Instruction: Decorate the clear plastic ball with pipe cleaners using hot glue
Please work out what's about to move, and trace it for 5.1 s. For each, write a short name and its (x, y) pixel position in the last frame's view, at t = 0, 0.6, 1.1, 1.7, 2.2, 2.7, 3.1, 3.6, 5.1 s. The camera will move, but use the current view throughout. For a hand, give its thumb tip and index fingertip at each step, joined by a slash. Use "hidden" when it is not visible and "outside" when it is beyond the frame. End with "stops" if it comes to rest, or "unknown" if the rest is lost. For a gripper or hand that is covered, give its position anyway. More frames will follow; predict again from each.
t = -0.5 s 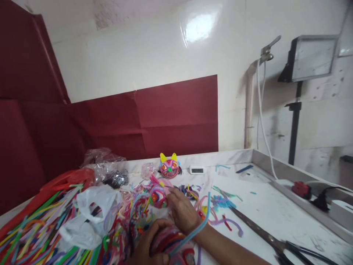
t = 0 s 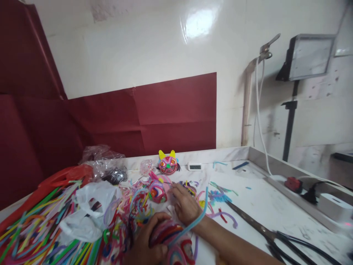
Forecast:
clear plastic ball partly covered in pipe cleaners: (171, 243) (175, 252) (176, 257) (177, 259) (177, 258) (178, 260) (178, 263) (177, 264) (178, 261)
light blue pipe cleaner: (195, 222) (199, 221) (184, 234) (195, 238) (198, 240) (233, 218) (236, 224) (238, 229) outside
left hand: (165, 248)/(166, 218) (171, 247)/(170, 218) (176, 249)/(176, 223) (176, 245)/(178, 227) (175, 250)/(179, 227) (174, 252)/(178, 229) (173, 259)/(179, 230) (174, 256)/(179, 227) (173, 253)/(176, 232)
right hand: (179, 207)/(167, 193) (207, 239)/(199, 243) (186, 242)/(185, 250) (189, 243)/(188, 251) (190, 243)/(188, 251) (195, 240)/(193, 251) (199, 251)/(192, 257) (195, 252)/(190, 257) outside

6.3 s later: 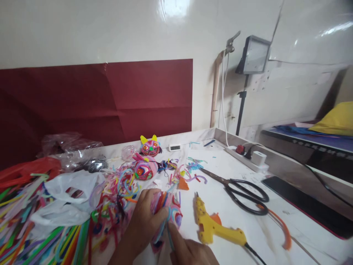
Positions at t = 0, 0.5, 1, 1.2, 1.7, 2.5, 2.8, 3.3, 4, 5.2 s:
light blue pipe cleaner: hidden hidden hidden (169, 234) (167, 226) (165, 228) (165, 228) (167, 244) (166, 239) (166, 240)
yellow hot glue gun: (214, 227) (214, 227) (214, 227) (214, 227) (214, 227) (214, 227) (214, 227) (214, 227) (204, 219) (207, 200)
left hand: (163, 206)/(162, 194) (164, 206)/(163, 194) (164, 205)/(162, 194) (165, 205)/(163, 193) (163, 205)/(161, 193) (162, 204)/(161, 194) (163, 205)/(162, 196) (162, 206)/(161, 193) (163, 208)/(162, 193) (164, 216)/(166, 197)

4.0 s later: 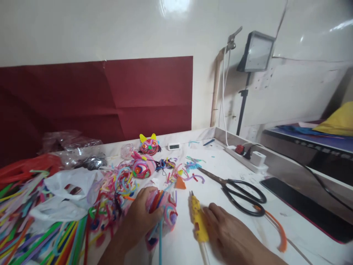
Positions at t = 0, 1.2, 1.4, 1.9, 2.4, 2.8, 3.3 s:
yellow hot glue gun: (199, 219) (202, 201) (201, 199) (196, 194) (188, 186) (183, 183) (182, 183)
left hand: (158, 207)/(158, 192) (158, 215)/(162, 195) (159, 217)/(162, 195) stops
right hand: (215, 231)/(203, 217) (201, 210)/(201, 225) (199, 207)/(200, 224) (196, 204)/(199, 219) (191, 193)/(197, 207) (186, 190)/(195, 199) (185, 190)/(199, 198)

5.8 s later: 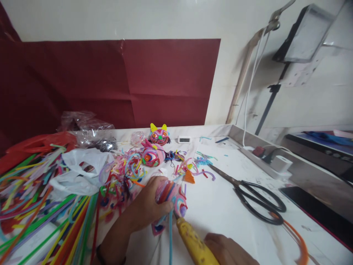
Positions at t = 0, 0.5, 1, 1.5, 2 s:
light blue pipe cleaner: (171, 232) (171, 233) (171, 231) (171, 227) (172, 221)
yellow hot glue gun: hidden hidden (215, 234) (259, 249) (259, 249)

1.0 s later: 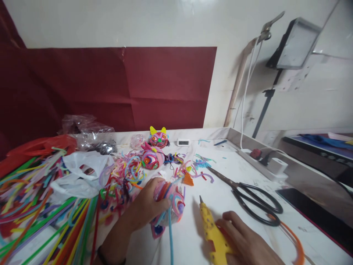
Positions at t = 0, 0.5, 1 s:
light blue pipe cleaner: (170, 233) (171, 229) (171, 223)
yellow hot glue gun: (214, 236) (254, 247) (254, 247)
right hand: (228, 242)/(214, 229) (194, 220)/(183, 212) (169, 233)/(174, 226)

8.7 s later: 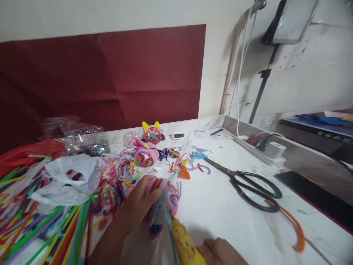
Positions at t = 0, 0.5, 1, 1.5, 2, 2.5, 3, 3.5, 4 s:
light blue pipe cleaner: (169, 228) (169, 230) (170, 229) (171, 229) (163, 207) (163, 204) (162, 204) (161, 201) (161, 200)
left hand: (159, 188)/(159, 181) (158, 187)/(158, 182) (156, 186)/(157, 182) (156, 186)/(157, 185) (156, 187)/(156, 185) (155, 186)/(159, 177) (158, 184)/(159, 182) (155, 182)/(158, 179) (154, 182)/(163, 181)

